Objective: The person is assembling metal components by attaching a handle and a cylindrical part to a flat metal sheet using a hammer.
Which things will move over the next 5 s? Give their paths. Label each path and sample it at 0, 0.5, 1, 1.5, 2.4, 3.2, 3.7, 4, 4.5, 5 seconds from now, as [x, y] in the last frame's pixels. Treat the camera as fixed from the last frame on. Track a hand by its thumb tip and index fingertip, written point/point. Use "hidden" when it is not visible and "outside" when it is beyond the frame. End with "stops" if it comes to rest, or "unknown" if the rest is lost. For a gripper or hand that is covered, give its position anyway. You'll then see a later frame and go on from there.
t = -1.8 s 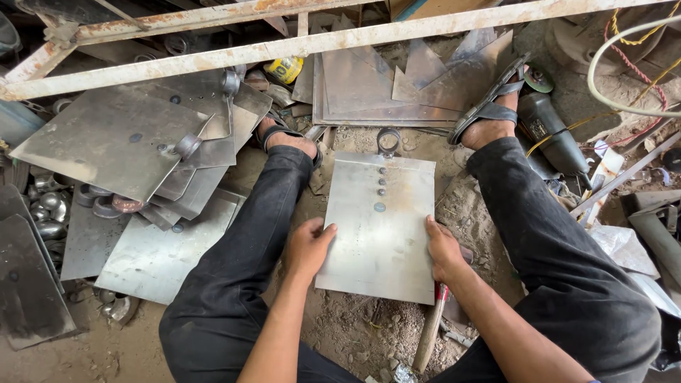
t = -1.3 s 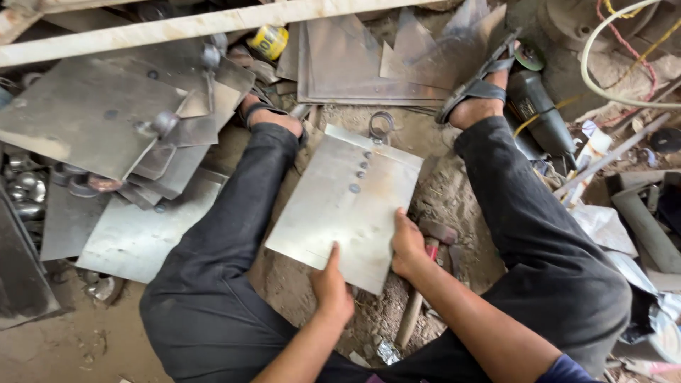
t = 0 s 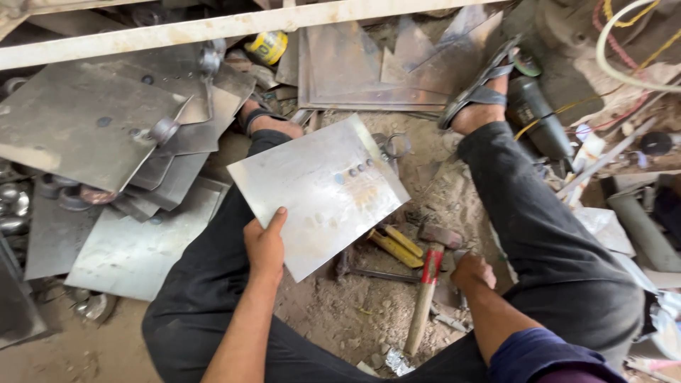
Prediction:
riveted metal sheet with ring handle: [318, 194] [318, 198] [315, 199] [318, 199] [321, 196] [314, 200] [306, 204] [319, 198] [331, 197] [325, 194]
flat metal chisel: [460, 256] [454, 240] [406, 208] [382, 220] [388, 218] [389, 221] [396, 213] [390, 204] [378, 213] [407, 189]
left hand: [283, 210]/[286, 206] [288, 211]/[286, 205] [287, 214]/[286, 207] [287, 214]/[287, 208] [290, 213]/[288, 206] [286, 216]/[282, 208] [281, 218]/[275, 208] [290, 217]/[284, 212] [299, 215]/[298, 207] [299, 213]/[298, 208]
right hand: [462, 271]/[479, 256] [447, 244]/[455, 238] [410, 224]/[413, 205] [388, 235]/[389, 216] [392, 234]/[392, 217] [388, 233]/[387, 216] [392, 228]/[391, 215] [388, 224]/[394, 203] [392, 222]/[391, 209] [407, 206]/[408, 190]

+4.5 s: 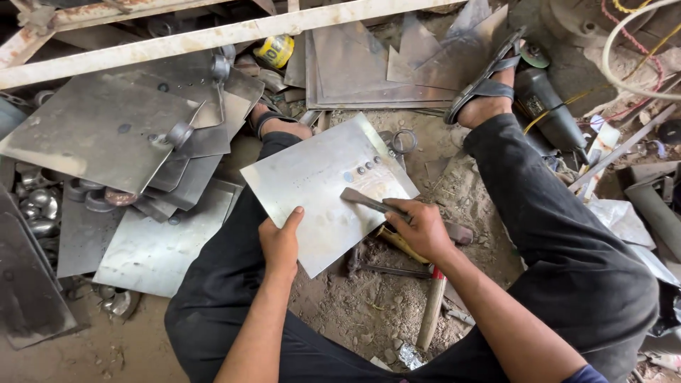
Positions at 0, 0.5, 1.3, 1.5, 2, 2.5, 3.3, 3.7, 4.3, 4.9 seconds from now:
flat metal chisel: [375, 204] [403, 180] [416, 193] [414, 188] [399, 167] [402, 174] [406, 186] [392, 173] [407, 194] [395, 179]
right hand: [392, 214]/[391, 202] [406, 198]/[407, 182] [422, 206]/[424, 188] [424, 203]/[423, 190] [408, 188]/[402, 165] [414, 193]/[406, 172] [413, 208]/[407, 185] [403, 196]/[398, 174] [415, 215]/[411, 194] [400, 199]/[397, 179]

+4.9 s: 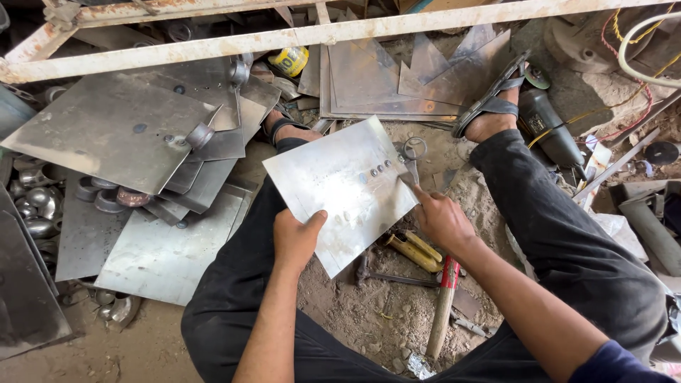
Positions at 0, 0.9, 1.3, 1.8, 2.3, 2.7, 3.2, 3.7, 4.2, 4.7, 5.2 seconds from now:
riveted metal sheet with ring handle: [342, 194] [347, 191] [345, 191] [347, 193] [350, 195] [349, 195] [352, 191] [354, 191] [354, 188] [357, 186] [359, 185]
flat metal chisel: [413, 186] [423, 200] [414, 183] [409, 167] [378, 219] [385, 214] [408, 195] [412, 209] [383, 214] [356, 191] [380, 192]
left hand: [322, 214]/[318, 206] [327, 213]/[322, 206] [327, 215]/[322, 207] [327, 215]/[323, 207] [324, 215]/[321, 206] [324, 216]/[323, 209] [328, 218]/[324, 211] [332, 215]/[326, 209] [327, 212]/[322, 205] [338, 217]/[329, 206] [338, 213]/[330, 204]
right hand: [417, 206]/[414, 186] [429, 222]/[425, 197] [419, 209]/[417, 182] [419, 190]/[410, 161] [390, 240]/[378, 213] [406, 227]/[396, 211] [415, 207]/[412, 194] [425, 221]/[424, 204] [391, 234]/[385, 202] [365, 215]/[351, 180] [379, 215]/[377, 174]

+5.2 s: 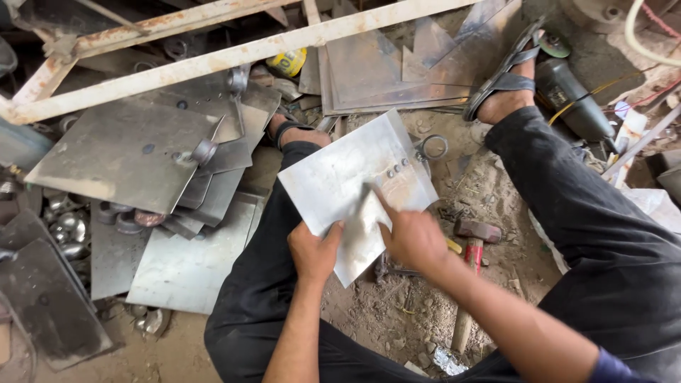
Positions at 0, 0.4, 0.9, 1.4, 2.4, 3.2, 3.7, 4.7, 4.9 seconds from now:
flat metal chisel: [380, 198] [386, 184] [389, 197] [391, 185] [396, 196] [398, 203] [407, 196] [418, 195] [417, 189]
right hand: [381, 221]/[375, 179] [397, 196]/[392, 188] [398, 210]/[387, 191] [399, 201]/[395, 189] [409, 201]/[410, 209] [409, 200]/[407, 197] [405, 212]/[403, 198] [428, 206]/[424, 193] [425, 194]/[421, 190]

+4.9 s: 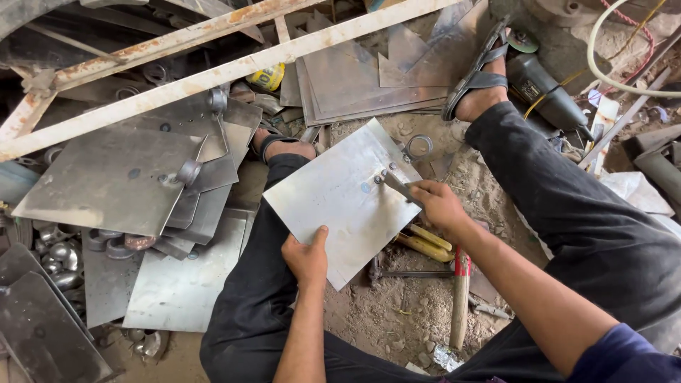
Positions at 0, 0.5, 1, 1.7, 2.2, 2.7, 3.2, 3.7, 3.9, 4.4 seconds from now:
riveted metal sheet with ring handle: [346, 201] [345, 202] [344, 202] [345, 202] [344, 203] [348, 206] [350, 206] [353, 207] [349, 209] [366, 203]
flat metal chisel: [401, 188] [395, 180] [392, 177] [412, 176] [416, 181] [487, 225] [494, 229] [485, 262] stops
left hand: [323, 227]/[315, 222] [323, 225]/[316, 224] [321, 224]/[313, 222] [319, 224]/[312, 222] [319, 224]/[310, 221] [318, 225]/[312, 220] [317, 225]/[311, 220] [319, 226]/[312, 221] [318, 227]/[312, 220] [346, 220]/[343, 221]
right hand: [410, 192]/[406, 189] [404, 194]/[400, 181] [401, 195]/[397, 186] [423, 194]/[410, 175] [423, 196]/[417, 174] [494, 237]/[484, 217] [499, 249]/[498, 239] [451, 237]/[454, 228] [453, 232]/[456, 223] [448, 233]/[451, 222]

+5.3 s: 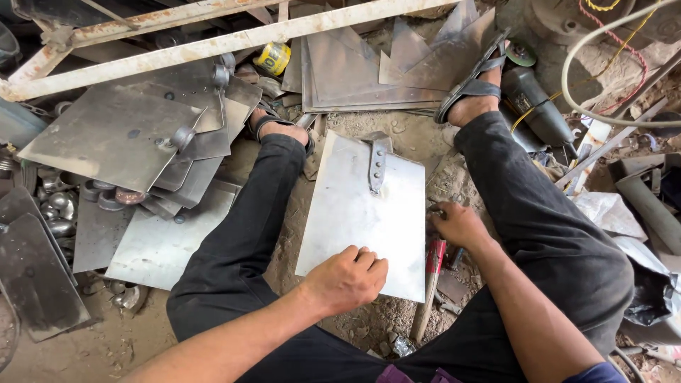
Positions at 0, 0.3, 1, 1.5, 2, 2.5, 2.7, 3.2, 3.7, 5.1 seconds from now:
left hand: [370, 267]/[353, 280] [372, 262]/[355, 273] [372, 264]/[374, 257] [366, 259]/[356, 266] [367, 273]/[358, 277] [365, 270]/[354, 276] [365, 274]/[353, 279] [362, 273]/[352, 277] stops
right hand: [431, 216]/[433, 210] [432, 216]/[434, 210] [427, 216]/[431, 210] [434, 207]/[438, 200] [386, 193]/[386, 166] [386, 186]/[387, 155] [400, 165]/[421, 124] [396, 176]/[412, 129] [384, 196]/[400, 144] [383, 195]/[382, 165]

